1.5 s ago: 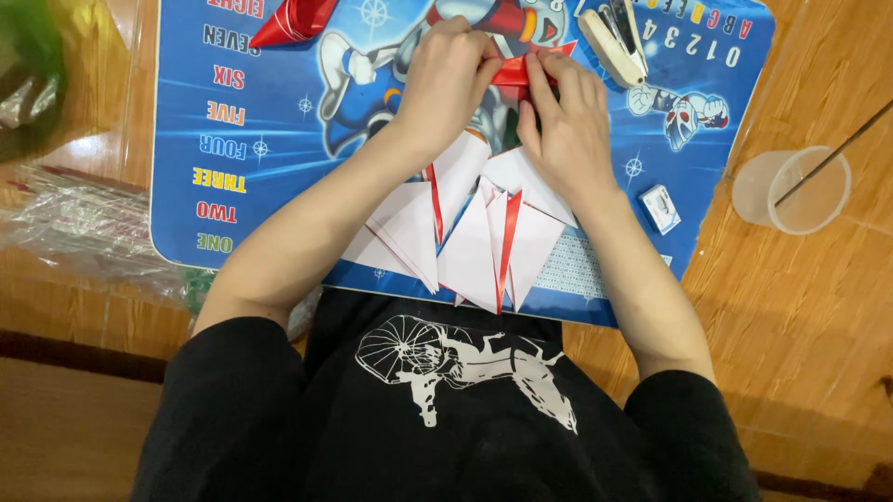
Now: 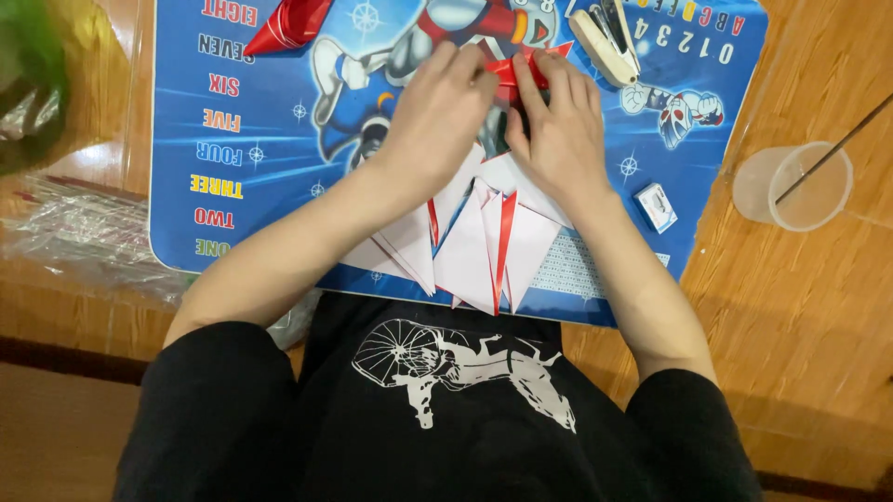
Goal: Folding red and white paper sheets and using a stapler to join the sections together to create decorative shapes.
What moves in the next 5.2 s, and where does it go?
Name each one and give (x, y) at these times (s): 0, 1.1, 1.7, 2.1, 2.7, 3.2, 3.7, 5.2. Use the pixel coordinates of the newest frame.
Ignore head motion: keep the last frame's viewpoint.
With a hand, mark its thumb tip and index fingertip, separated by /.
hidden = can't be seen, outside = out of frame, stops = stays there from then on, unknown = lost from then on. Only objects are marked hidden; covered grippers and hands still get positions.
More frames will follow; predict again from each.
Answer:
red folded paper cone: (511, 72) (511, 70) (499, 72) (503, 70) (511, 69) (512, 75) (532, 75) (606, 47)
left hand: (455, 87)/(460, 65) (470, 104)/(472, 79) (478, 134)/(452, 72) (511, 142)/(498, 84) (482, 124)/(497, 78) (458, 132)/(454, 85) (489, 92)/(492, 67) (588, 27)/(582, 7)
right hand: (513, 115)/(522, 58) (516, 114)/(524, 55) (523, 118)/(524, 59) (526, 115)/(525, 59) (528, 139)/(526, 90) (539, 136)/(539, 97) (537, 114)/(551, 70) (602, 45)/(617, 22)

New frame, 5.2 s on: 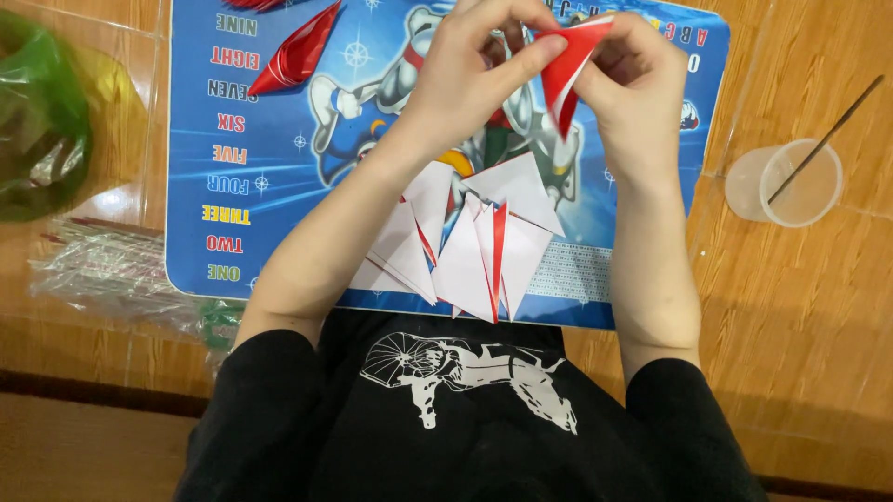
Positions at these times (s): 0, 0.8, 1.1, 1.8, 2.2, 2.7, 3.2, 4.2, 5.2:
red folded paper cone: (569, 59) (585, 31) (589, 28) (612, 24) (625, 33) (639, 35) (675, 61) hidden (646, 52)
cream stapler: (569, 65) (569, 65) (569, 65) hidden hidden hidden hidden (571, 55) (597, 100)
left hand: (550, 43)/(543, 26) (550, 48)/(559, 26) (553, 53)/(565, 18) (551, 47)/(561, 14) (573, 74)/(585, 28) (575, 84)/(585, 47) (567, 68)/(578, 45) outside/(473, 37) (553, 57)/(561, 41)
right hand: (567, 58)/(578, 36) (602, 46)/(598, 31) (596, 43)/(613, 29) (591, 46)/(599, 44) (600, 56)/(585, 67) (607, 62)/(592, 68) (615, 78)/(605, 69) (553, 70)/(579, 45) (576, 126)/(594, 57)

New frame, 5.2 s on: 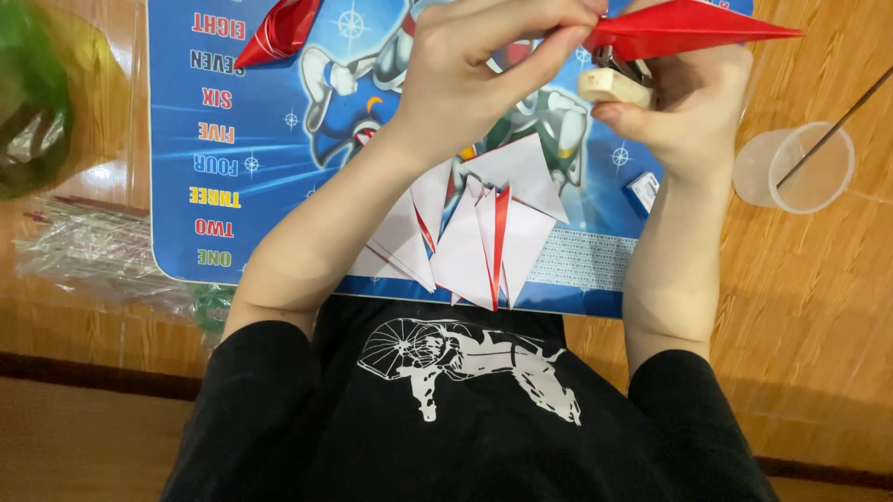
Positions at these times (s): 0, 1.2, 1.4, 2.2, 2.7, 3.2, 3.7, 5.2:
red folded paper cone: (681, 29) hidden hidden outside (622, 14) (574, 13) (554, 45) outside
cream stapler: (617, 81) (597, 52) (558, 80) (626, 25) stops
small stack of red paper cones: (280, 31) (280, 31) (280, 31) (280, 31) (280, 31) (280, 31) (280, 31) outside
right hand: (595, 110)/(618, 34) (593, 82)/(597, 27) (550, 110)/(561, 52) (584, 76)/(606, 11) (532, 94)/(538, 67) (514, 112)/(525, 93) (508, 121)/(518, 106) (542, 82)/(550, 54)

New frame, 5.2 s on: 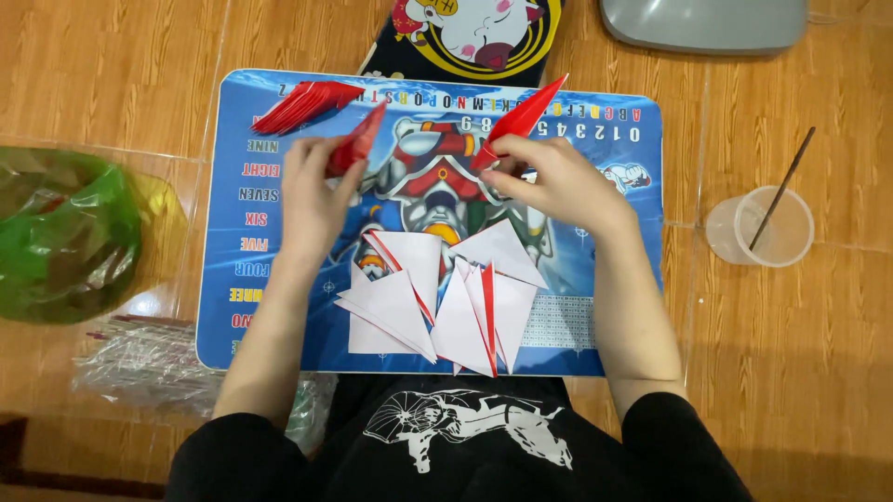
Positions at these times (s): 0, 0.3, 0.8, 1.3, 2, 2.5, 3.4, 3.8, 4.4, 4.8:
red folded paper cone: (519, 120) (517, 118) (493, 139) (334, 155) (348, 148) stops
small stack of red paper cones: (357, 141) (463, 120) (486, 142) (332, 158) (345, 152) stops
blue cartoon lap table: (433, 218) (433, 218) (433, 218) (433, 218) (450, 184) stops
red paper triangle: hidden hidden hidden hidden hidden hidden hidden (495, 259) (416, 171) (456, 134)
red paper sheet: hidden hidden hidden hidden hidden hidden hidden hidden (429, 209) (453, 195)
pile of red and white paper triangles: (486, 301) (486, 301) (486, 301) (486, 301) (486, 301) (486, 301) (500, 264) (510, 268) stops
left hand: (363, 164)/(344, 137) (461, 155)/(449, 111) (483, 174)/(492, 137) (346, 165)/(322, 135) (233, 154)/(225, 153) (436, 160)/(424, 159) (486, 282)/(494, 261) (486, 268)/(489, 250) (407, 149)/(409, 164) (435, 107)/(436, 123)
right hand: (486, 182)/(491, 164) (486, 188)/(490, 157) (471, 222)/(476, 184) (620, 191)/(611, 167) (692, 183)/(676, 177) (554, 184)/(565, 161) (532, 232)/(527, 221) (513, 233)/(508, 226) (494, 236)/(491, 196) (502, 168)/(495, 157)

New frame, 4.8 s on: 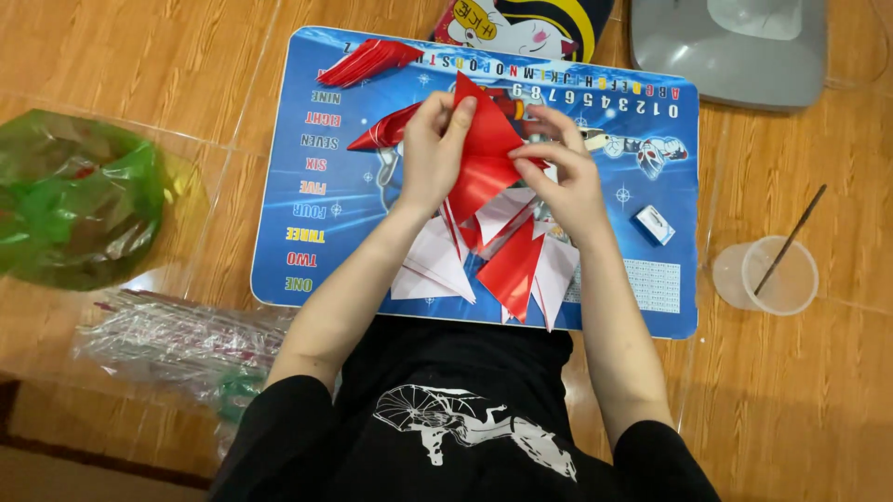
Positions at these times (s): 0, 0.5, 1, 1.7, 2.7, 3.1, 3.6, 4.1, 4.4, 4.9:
red paper triangle: (484, 128) (510, 124) (521, 117) (528, 150) (557, 148) (582, 133) (571, 143) (545, 181) stops
red paper sheet: (477, 184) (494, 177) (501, 180) (481, 183) (482, 184) (484, 193) (423, 167) stops
left hand: (468, 101)/(466, 117) (490, 144)/(480, 96) (498, 161)/(502, 142) (495, 171)/(495, 154) (507, 175)/(504, 163) (501, 174)/(502, 169) (536, 167)/(522, 139) (522, 161)/(524, 159) stops
right hand: (524, 164)/(519, 152) (533, 150)/(536, 131) (548, 154)/(551, 141) (559, 170)/(575, 146) (589, 153)/(595, 148) (630, 140)/(633, 134) (609, 160)/(604, 149) (579, 168)/(578, 162) stops

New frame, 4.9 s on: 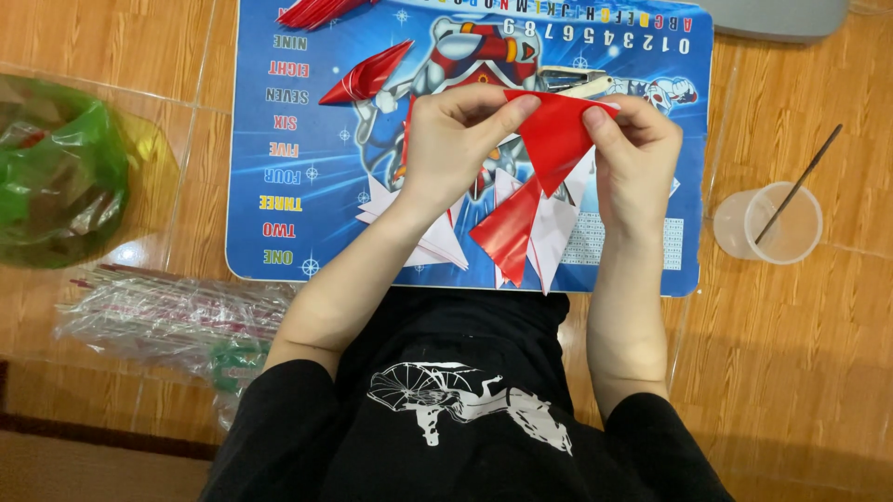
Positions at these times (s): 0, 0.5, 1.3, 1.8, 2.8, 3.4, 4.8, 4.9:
red paper triangle: (555, 132) (542, 137) (527, 147) (524, 165) (467, 93) (410, 97) (454, 227) (451, 226)
pile of white paper triangles: (433, 238) (433, 238) (433, 238) (433, 238) (433, 238) (411, 176) (417, 130) (417, 130)
pile of red and white paper triangles: (526, 230) (526, 230) (526, 230) (526, 230) (534, 220) (590, 144) stops
left hand: (527, 104)/(528, 109) (510, 110)/(514, 109) (518, 152)/(503, 99) (531, 161)/(526, 149) (398, 60)/(395, 61) (333, 74)/(334, 79) (452, 262)/(450, 247) (452, 256)/(449, 241)
right hand: (594, 114)/(594, 105) (587, 129)/(586, 124) (561, 148)/(567, 147) (526, 171)/(539, 160) (496, 225)/(494, 200) (420, 229)/(405, 185) (476, 271)/(472, 242) (474, 262)/(473, 238)

